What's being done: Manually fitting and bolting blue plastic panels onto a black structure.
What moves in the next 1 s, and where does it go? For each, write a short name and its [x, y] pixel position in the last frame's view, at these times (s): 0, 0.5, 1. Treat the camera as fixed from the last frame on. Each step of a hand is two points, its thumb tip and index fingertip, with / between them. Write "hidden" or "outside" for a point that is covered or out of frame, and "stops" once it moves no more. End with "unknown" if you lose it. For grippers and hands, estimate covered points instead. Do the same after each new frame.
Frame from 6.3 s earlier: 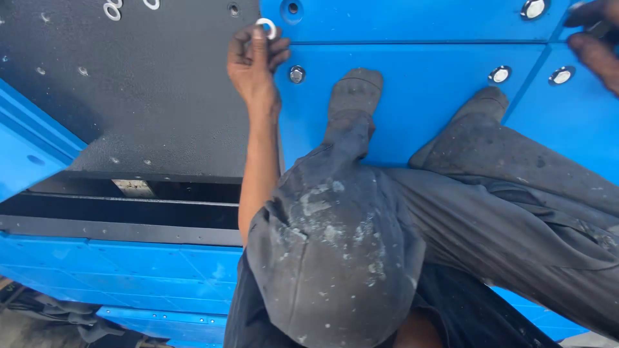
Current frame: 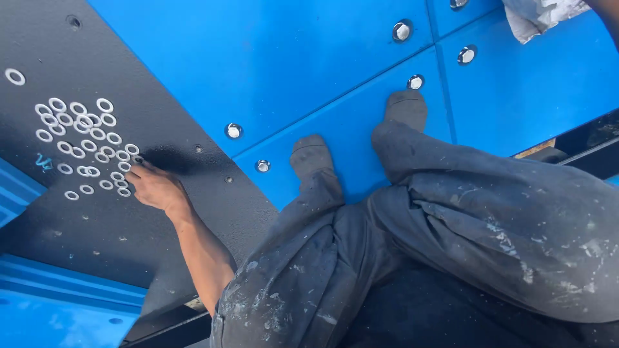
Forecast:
left hand: [147, 164]/[140, 169] [141, 163]/[131, 171] [223, 110]/[226, 101]

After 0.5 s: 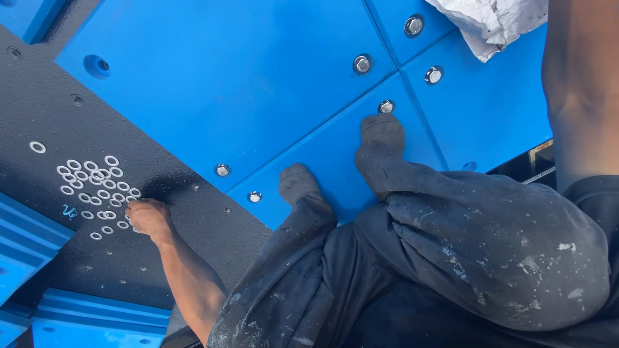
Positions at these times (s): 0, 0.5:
left hand: [147, 198]/[139, 206] [197, 157]/[201, 147]

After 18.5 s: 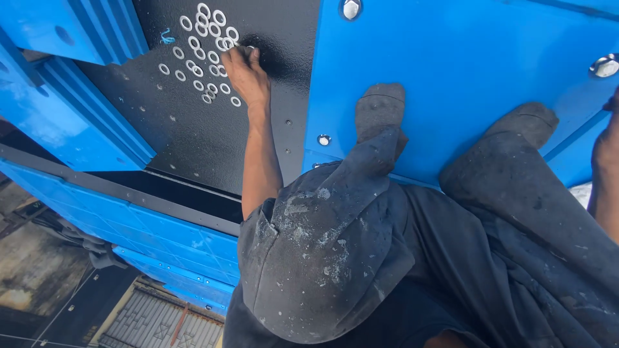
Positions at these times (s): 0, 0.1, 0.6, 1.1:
metal washer: [250, 50] [249, 58] [459, 54] [472, 69]
steel hex bolt: hidden [587, 70] [477, 69] [485, 68]
left hand: [256, 52]/[247, 51] [252, 52]/[242, 53] [436, 58]/[439, 57] [469, 89]/[466, 81]

